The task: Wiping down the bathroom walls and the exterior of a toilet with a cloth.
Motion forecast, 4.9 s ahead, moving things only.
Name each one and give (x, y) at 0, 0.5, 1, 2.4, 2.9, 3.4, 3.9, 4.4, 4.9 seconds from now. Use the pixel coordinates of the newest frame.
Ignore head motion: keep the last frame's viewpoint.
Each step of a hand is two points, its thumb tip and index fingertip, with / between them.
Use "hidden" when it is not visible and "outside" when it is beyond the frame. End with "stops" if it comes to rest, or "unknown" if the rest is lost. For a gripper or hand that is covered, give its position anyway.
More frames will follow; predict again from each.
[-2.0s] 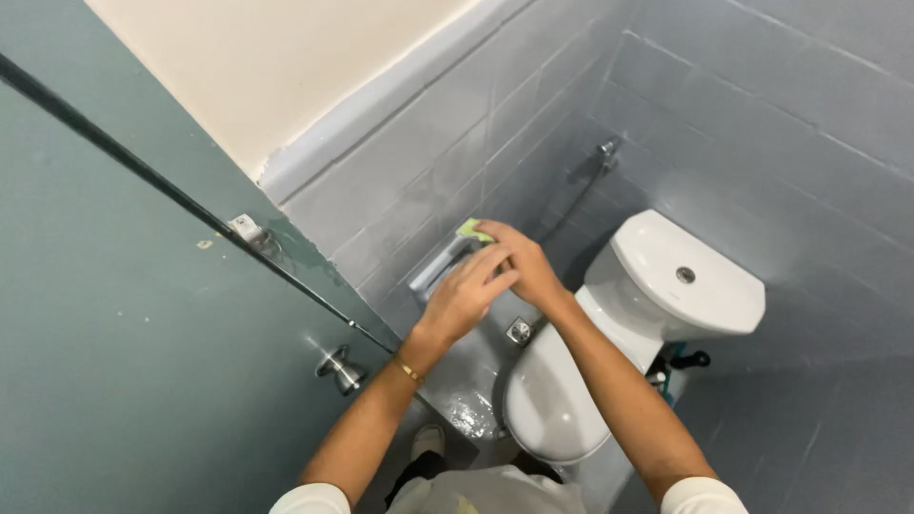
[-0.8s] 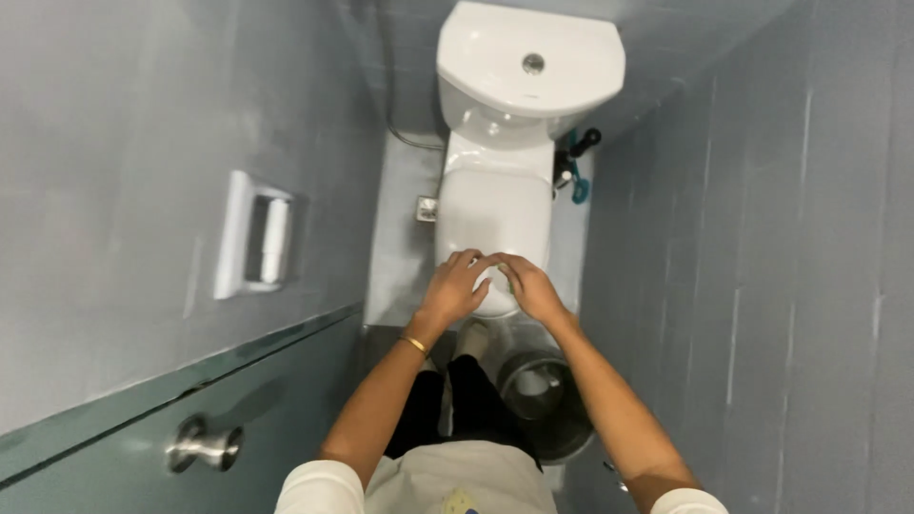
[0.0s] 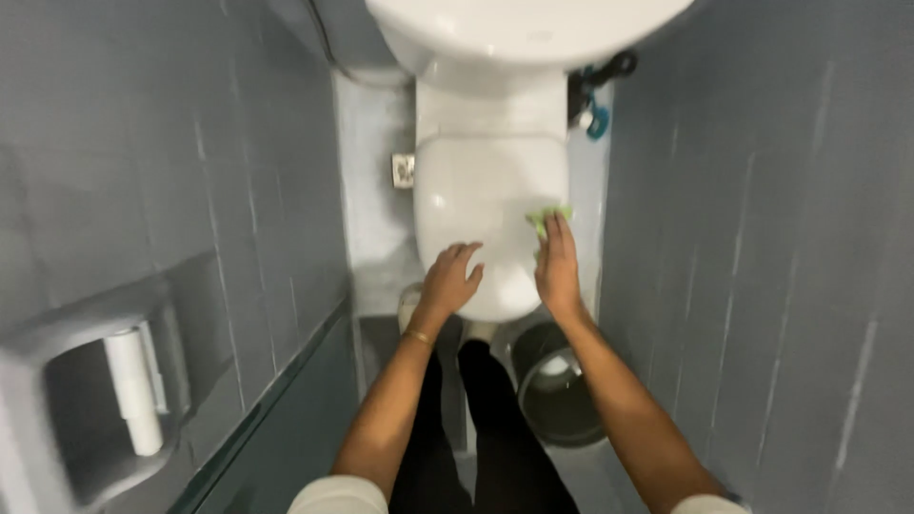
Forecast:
green cleaning cloth: (548, 221) (527, 232) (520, 195) (438, 175) (431, 212) (444, 251) (533, 222) (513, 234) (531, 173)
left hand: (481, 268)/(481, 245) (477, 267)/(462, 227) (482, 276)/(460, 231) (418, 247)/(417, 231) (413, 242)/(407, 221) (420, 242)/(405, 220) (453, 256)/(430, 227) (461, 265)/(431, 226) (464, 300)/(431, 226)
right hand: (545, 240)/(546, 217) (504, 250)/(514, 222) (489, 211)/(500, 179) (412, 207)/(408, 192) (415, 247)/(410, 218) (423, 294)/(416, 267) (505, 228)/(523, 202) (484, 252)/(491, 221) (504, 173)/(522, 152)

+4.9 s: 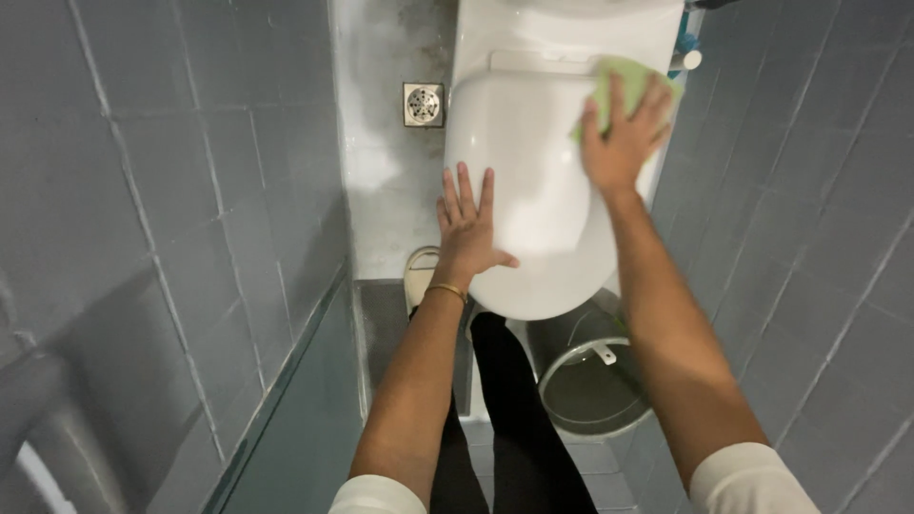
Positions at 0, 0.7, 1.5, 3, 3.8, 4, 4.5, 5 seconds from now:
green cleaning cloth: (627, 106) (624, 110) (607, 185) (615, 144) (591, 196) (606, 177) (576, 228) (593, 200)
left hand: (518, 263)/(485, 171) (514, 262)/(481, 171) (517, 213)/(483, 176) (510, 210)/(466, 150) (511, 205)/(464, 148) stops
right hand: (589, 105)/(616, 72) (575, 121)/(599, 80) (584, 185)/(602, 157) (601, 147)/(626, 119) (557, 196)/(586, 164) (576, 177)/(607, 146) (537, 232)/(561, 201) (560, 202)/(588, 171)

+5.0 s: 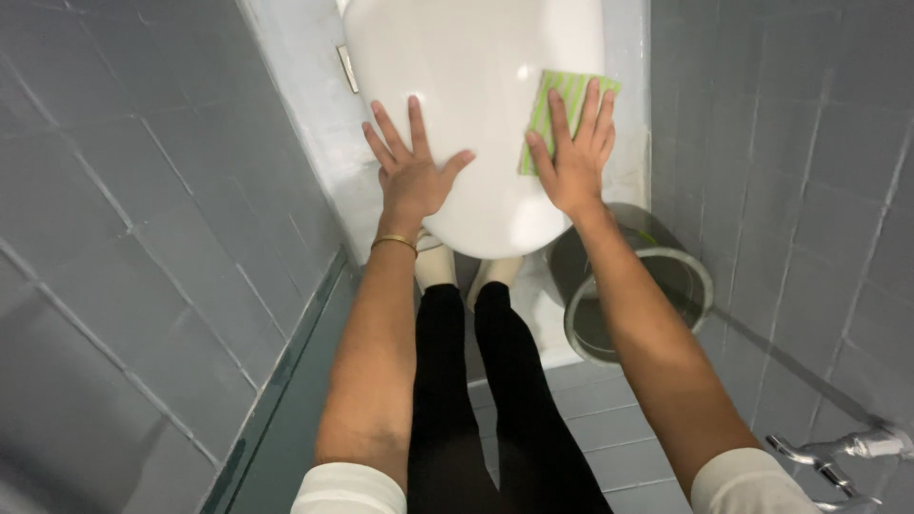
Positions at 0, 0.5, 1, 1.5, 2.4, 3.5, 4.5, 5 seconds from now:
green cleaning cloth: (567, 124) (556, 180) (573, 145) (569, 170) (552, 201) (475, 215) (437, 39) (420, 32)
left hand: (471, 152)/(410, 102) (473, 152)/(409, 101) (473, 148)/(411, 97) (471, 148)/(408, 99) (474, 151)/(413, 101) (414, 151)/(410, 109) (434, 145)/(401, 113) (370, 121)/(355, 103)
right hand: (530, 136)/(554, 93) (514, 191)/(540, 155) (539, 154)/(572, 114) (541, 177)/(576, 143) (514, 210)/(537, 176) (462, 262)/(438, 234) (400, 47)/(386, 21) (401, 75)/(387, 51)

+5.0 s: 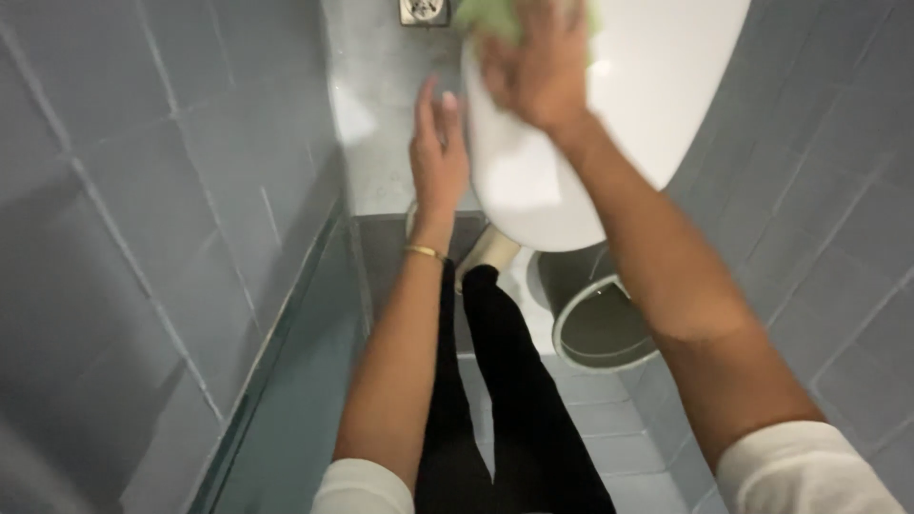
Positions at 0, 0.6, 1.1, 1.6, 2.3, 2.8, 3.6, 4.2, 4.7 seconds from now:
green cleaning cloth: (526, 20) (531, 25) (511, 3) outside (616, 11) (610, 54) (684, 5) outside (666, 62)
left hand: (453, 107)/(434, 80) (513, 124)/(483, 71) (554, 153)/(506, 85) (559, 177)/(508, 75) (549, 181)/(500, 80) (547, 181)/(499, 82) (550, 184)/(501, 85) (544, 185)/(496, 86) (543, 187)/(495, 88)
right hand: (490, 61)/(482, 30) (478, 24)/outside (456, 50)/(456, 32) outside (561, 37)/outside (550, 71)/(566, 23) outside outside (604, 67)/(648, 20)

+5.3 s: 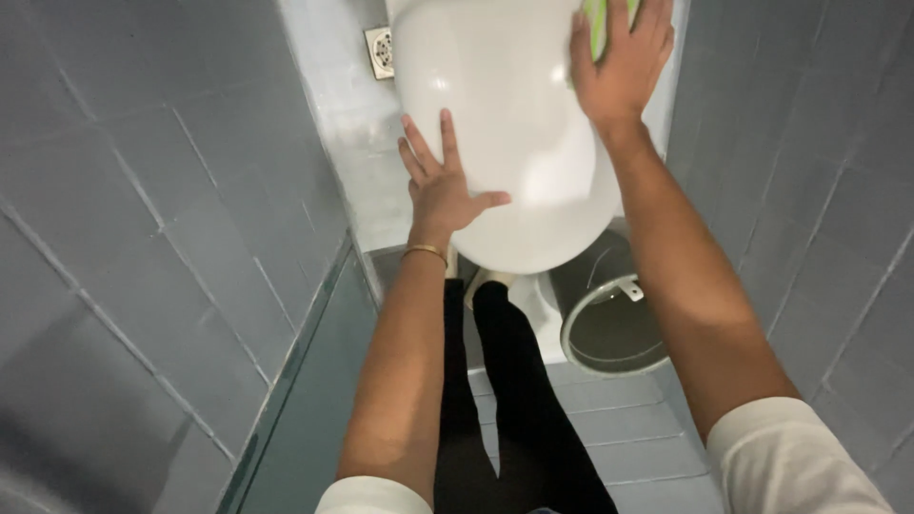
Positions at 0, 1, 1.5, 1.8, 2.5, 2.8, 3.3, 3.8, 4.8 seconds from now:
green cleaning cloth: (617, 24) (604, 54) (566, 173) (611, 102) (591, 173) (606, 161) (536, 224) (538, 223) (473, 190)
left hand: (507, 199)/(442, 114) (499, 193)/(428, 109) (496, 191)/(426, 107) (497, 186)/(423, 105) (494, 185)/(422, 102) (493, 183)/(423, 100) (490, 182)/(424, 99) (486, 179)/(420, 103) (408, 156)/(406, 133)
right hand: (578, 19)/outside (574, 49)/(609, 7) (520, 194)/(529, 159) (576, 108)/(614, 73) (549, 186)/(573, 149) (580, 160)/(616, 131) (498, 251)/(502, 221) (497, 240)/(511, 206) (443, 230)/(435, 205)

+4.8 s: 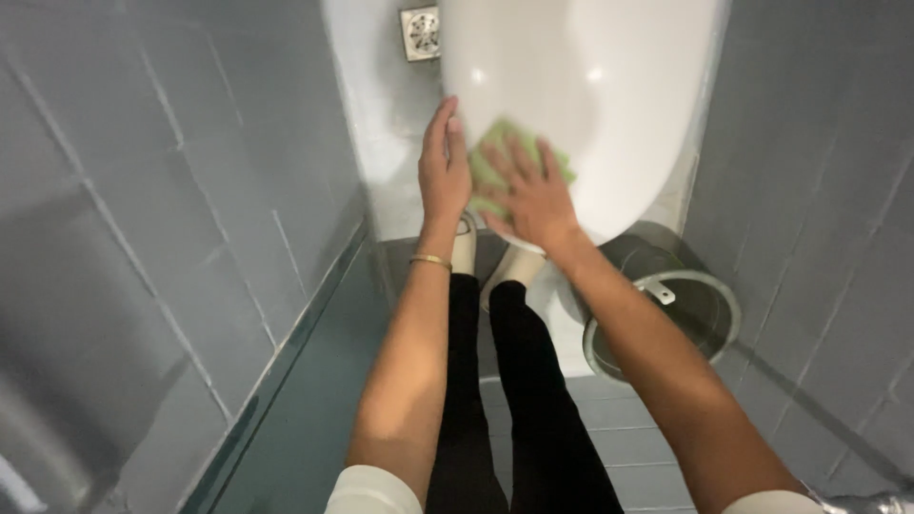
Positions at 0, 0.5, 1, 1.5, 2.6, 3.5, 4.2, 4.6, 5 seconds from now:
green cleaning cloth: (517, 170) (513, 165) (516, 16) outside (575, 58) (687, 75) (689, 83) (591, 97) (721, 13)
left hand: (456, 123)/(455, 101) (454, 111)/(465, 96) (505, 133)/(474, 104) (524, 145)/(480, 107) (538, 146)/(479, 83) (543, 147)/(495, 84) (540, 148)/(495, 85) (543, 158)/(500, 87) (543, 157)/(498, 84)
right hand: (481, 210)/(475, 183) (482, 212)/(486, 195) (469, 60)/(464, 31) outside (538, 101)/(528, 62) (650, 80)/(680, 37) (643, 94)/(666, 51) (551, 132)/(545, 94) outside

